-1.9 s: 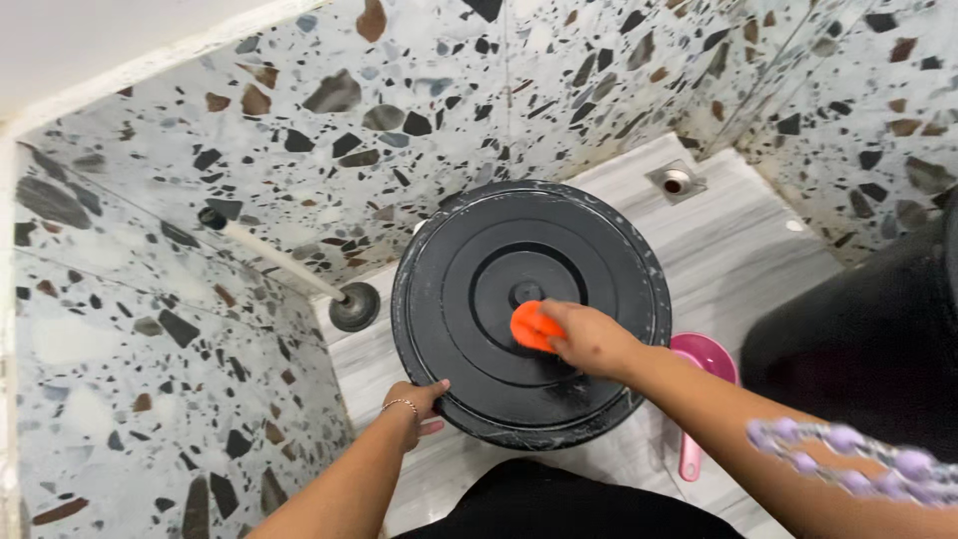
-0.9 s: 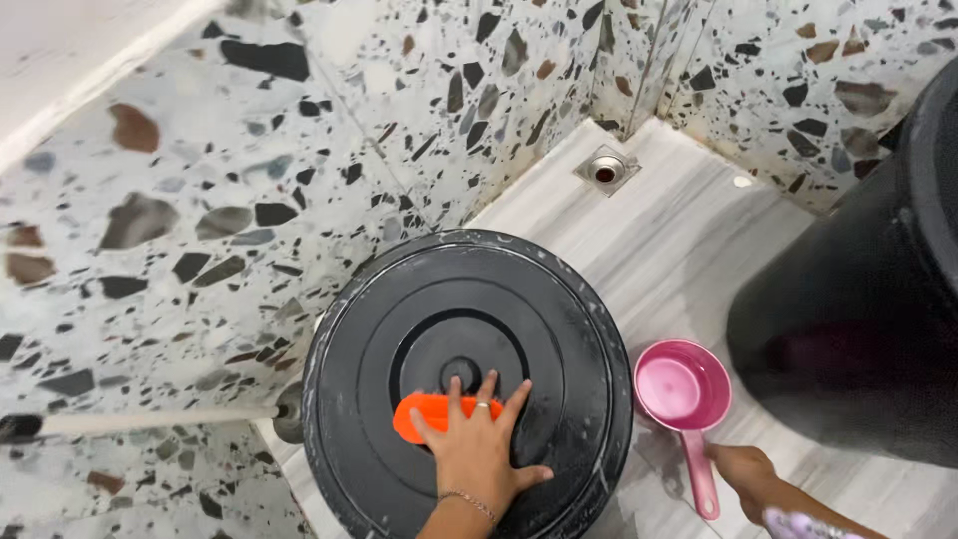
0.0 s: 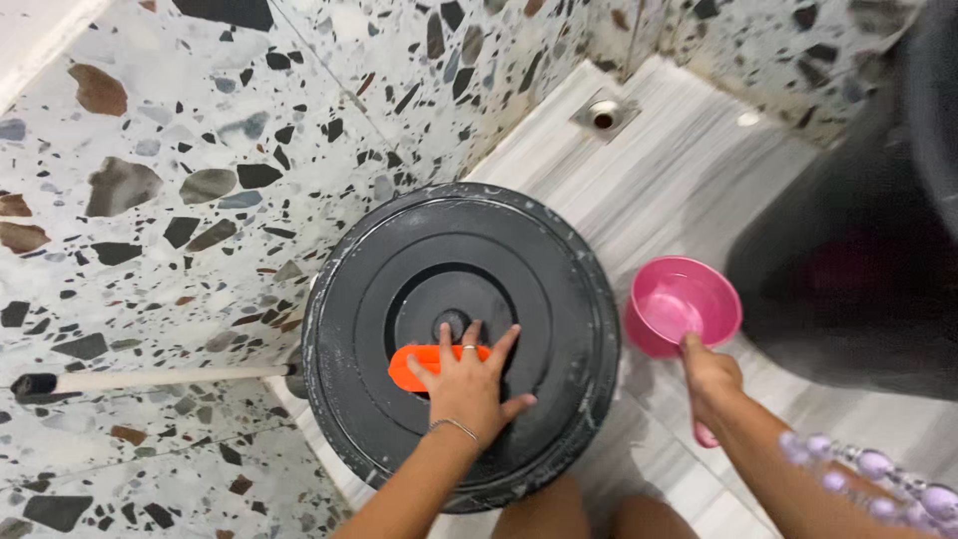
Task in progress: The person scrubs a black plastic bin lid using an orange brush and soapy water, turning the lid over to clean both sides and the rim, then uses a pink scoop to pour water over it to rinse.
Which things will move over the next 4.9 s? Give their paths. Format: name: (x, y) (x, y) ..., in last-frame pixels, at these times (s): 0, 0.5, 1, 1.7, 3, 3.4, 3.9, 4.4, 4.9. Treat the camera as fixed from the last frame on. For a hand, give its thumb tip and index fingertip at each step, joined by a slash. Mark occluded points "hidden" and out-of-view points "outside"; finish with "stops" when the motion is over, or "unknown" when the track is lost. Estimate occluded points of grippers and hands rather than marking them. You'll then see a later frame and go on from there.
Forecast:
orange scrub brush: (442, 367) (462, 374) (462, 374) (489, 349) (577, 227) (466, 274) (416, 273) (363, 242) (237, 375)
pink water scoop: (684, 311) (685, 258) (406, 248) (481, 275) outside outside (893, 221) (297, 330) (187, 430)
left hand: (532, 409)/(516, 327) (513, 291)/(507, 272) (417, 238)/(421, 230) (485, 307)/(479, 284) (567, 183)/(586, 193) (459, 238)/(486, 233) (410, 227)/(421, 197) (353, 212)/(357, 167) (276, 354)/(271, 350)
right hand: (686, 342)/(688, 366) (674, 322)/(689, 328) (488, 313)/(507, 282) (573, 358)/(570, 321) outside outside (889, 225)/(903, 281) (421, 297)/(454, 337) (349, 359)/(356, 370)

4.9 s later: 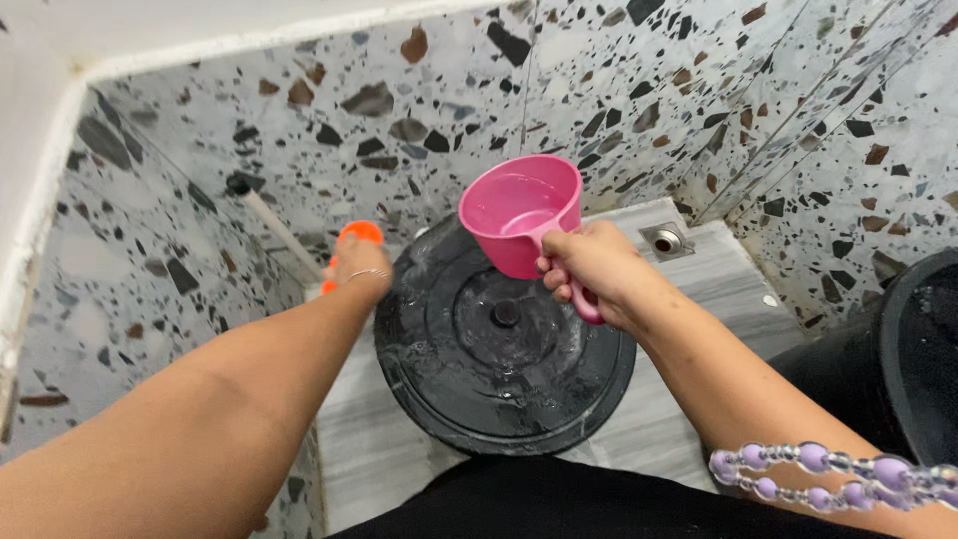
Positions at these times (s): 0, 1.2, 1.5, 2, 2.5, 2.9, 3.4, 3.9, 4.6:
black plastic bin lid: (504, 329) (560, 267) (623, 269) (691, 142) (533, 240) (498, 268) (503, 289) stops
orange scrub brush: (352, 252) (506, 245) (628, 206) (584, 237) (532, 274) (530, 327) (523, 320) (465, 198) (407, 236)
pink water scoop: (522, 216) (666, 202) (808, 157) outside (884, 207) (698, 249) (630, 234) (582, 158) (510, 155)
left hand: (381, 255)/(373, 252) (523, 172)/(518, 170) (649, 163)/(631, 163) (731, 62)/(732, 12) (503, 309)/(512, 309) (522, 368)/(539, 363) (541, 298)/(526, 265) (460, 180)/(468, 161) (408, 200)/(405, 184)
right hand: (549, 246)/(548, 254) (697, 266)/(697, 287) (818, 240)/(808, 266) outside (885, 255)/(874, 269) (720, 295)/(720, 314) (654, 302)/(668, 306) (605, 216)/(605, 234) (522, 203)/(534, 223)

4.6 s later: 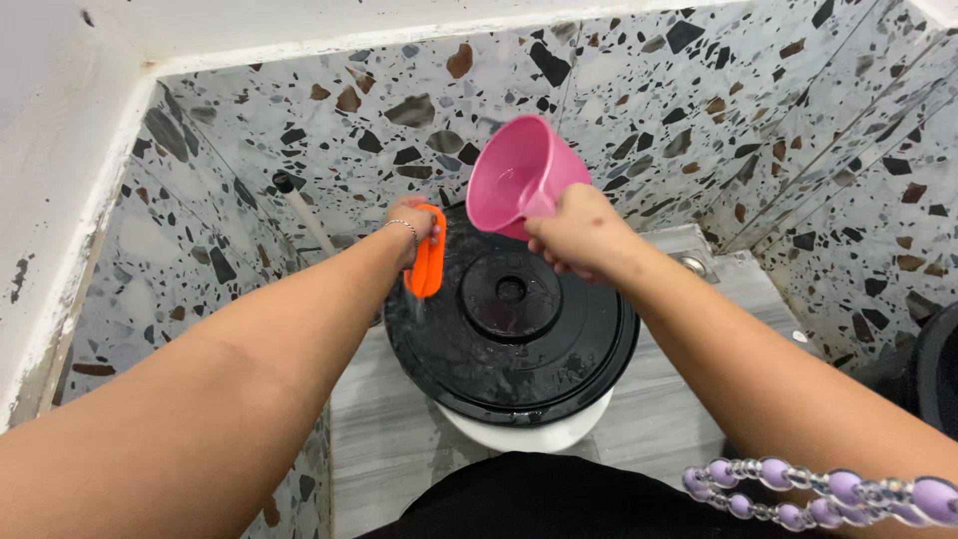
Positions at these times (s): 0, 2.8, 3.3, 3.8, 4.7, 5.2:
black plastic bin lid: (510, 307) (588, 250) (710, 248) (815, 328) outside outside
orange scrub brush: (425, 250) (498, 269) (619, 150) (818, 118) (777, 375) (816, 362)
pink water scoop: (525, 180) outside (861, 249) outside outside outside
left hand: (429, 216)/(427, 200) (531, 201)/(505, 222) (673, 156)/(634, 182) (893, 90)/(852, 114) (909, 355)/(820, 355) (935, 349)/(847, 334)
right hand: (535, 225)/(546, 244) outside (660, 344)/(774, 321) (930, 293)/outside outside outside

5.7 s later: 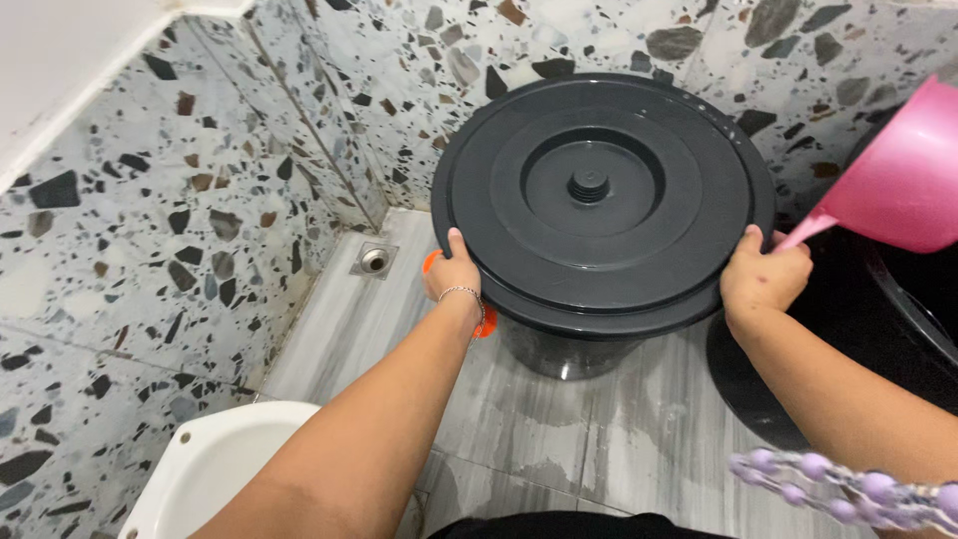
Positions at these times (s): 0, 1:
black plastic bin lid: (602, 202) (580, 184)
orange scrub brush: (458, 296) (515, 63)
pink water scoop: (895, 172) (885, 111)
left hand: (451, 233)/(448, 262) (550, 121)/(547, 16)
right hand: (752, 228)/(770, 239) (742, 191)/(756, 221)

